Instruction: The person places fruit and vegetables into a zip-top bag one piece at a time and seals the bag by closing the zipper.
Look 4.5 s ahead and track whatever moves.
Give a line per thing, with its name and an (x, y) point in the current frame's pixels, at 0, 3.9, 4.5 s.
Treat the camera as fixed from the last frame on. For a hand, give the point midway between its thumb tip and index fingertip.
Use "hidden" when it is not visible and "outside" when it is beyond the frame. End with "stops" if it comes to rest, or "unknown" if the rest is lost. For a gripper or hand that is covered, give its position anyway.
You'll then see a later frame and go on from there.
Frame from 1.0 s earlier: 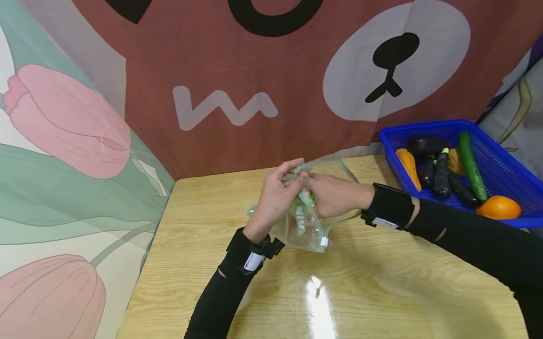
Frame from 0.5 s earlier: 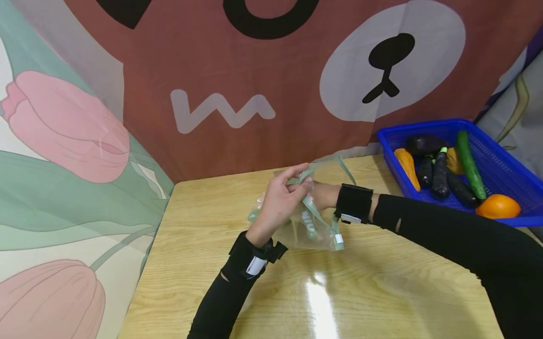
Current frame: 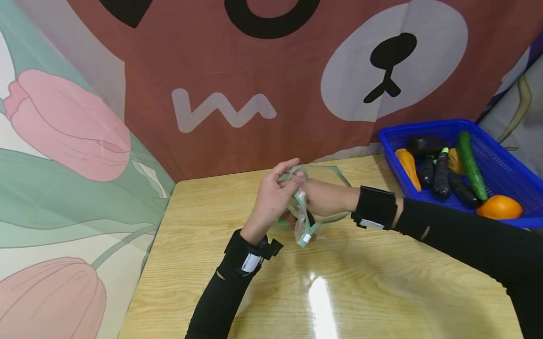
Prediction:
clear zip-top bag: (307, 207) (305, 198) (304, 197)
long orange papaya: (407, 167) (416, 162) (401, 132)
right hand: (291, 198) (418, 159) (401, 136)

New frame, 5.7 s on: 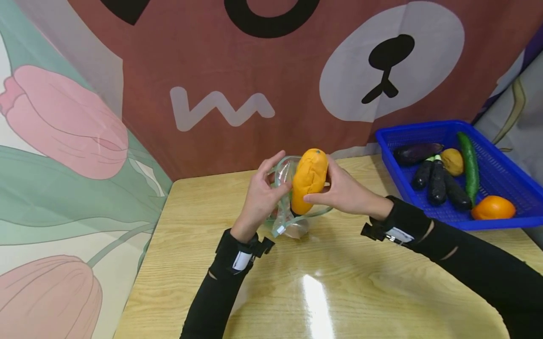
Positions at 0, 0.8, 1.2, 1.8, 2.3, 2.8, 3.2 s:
long orange papaya: (309, 181) (299, 198) (299, 200) (301, 198) (303, 207) stops
right hand: (307, 180) (302, 199) (301, 196) (309, 199) (306, 203) (359, 156) unknown

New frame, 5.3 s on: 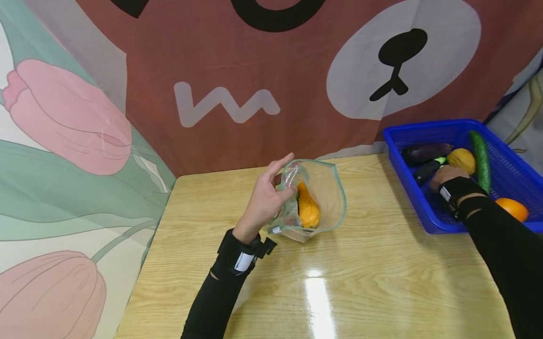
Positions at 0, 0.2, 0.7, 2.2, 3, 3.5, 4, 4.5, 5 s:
slim dark eggplant with green stem: hidden hidden (443, 172) (322, 190) (300, 204) stops

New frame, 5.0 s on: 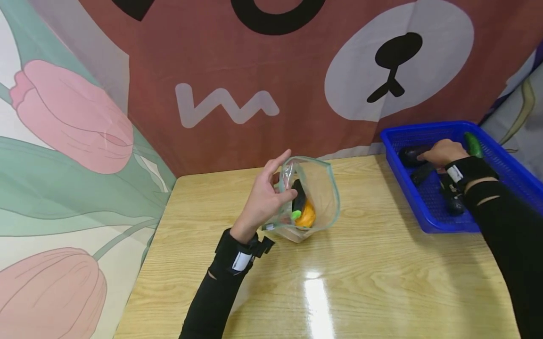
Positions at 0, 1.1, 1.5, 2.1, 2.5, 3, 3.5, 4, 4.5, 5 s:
dark eggplant with long green stem: (422, 174) (424, 158) (424, 153) (404, 138) (380, 143) (336, 175) (305, 194) (300, 200) (297, 210) (297, 212)

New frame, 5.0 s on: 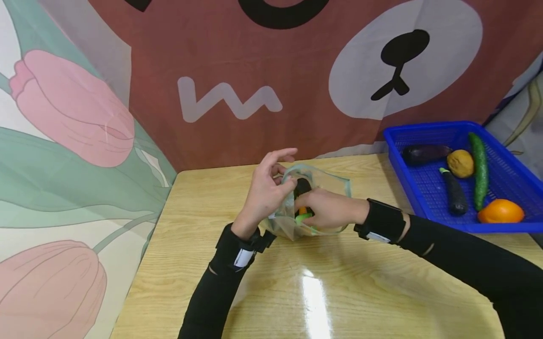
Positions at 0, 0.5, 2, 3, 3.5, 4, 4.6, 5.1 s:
green cucumber: (481, 170) (481, 170) (481, 170) (481, 170) (472, 167) (460, 162) hidden (426, 141)
right hand: (300, 222) (334, 188) (420, 145) (458, 152) unknown

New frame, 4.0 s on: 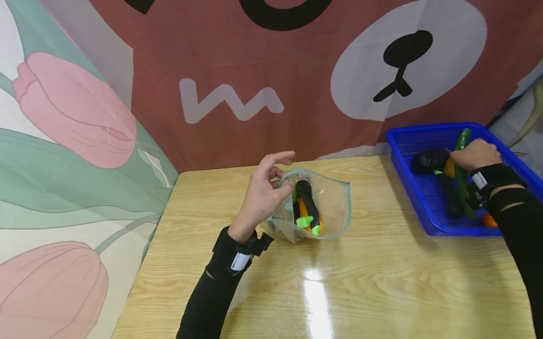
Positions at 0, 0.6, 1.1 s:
green cucumber: (462, 172) (439, 157) hidden
right hand: (464, 155) (441, 127) (422, 121)

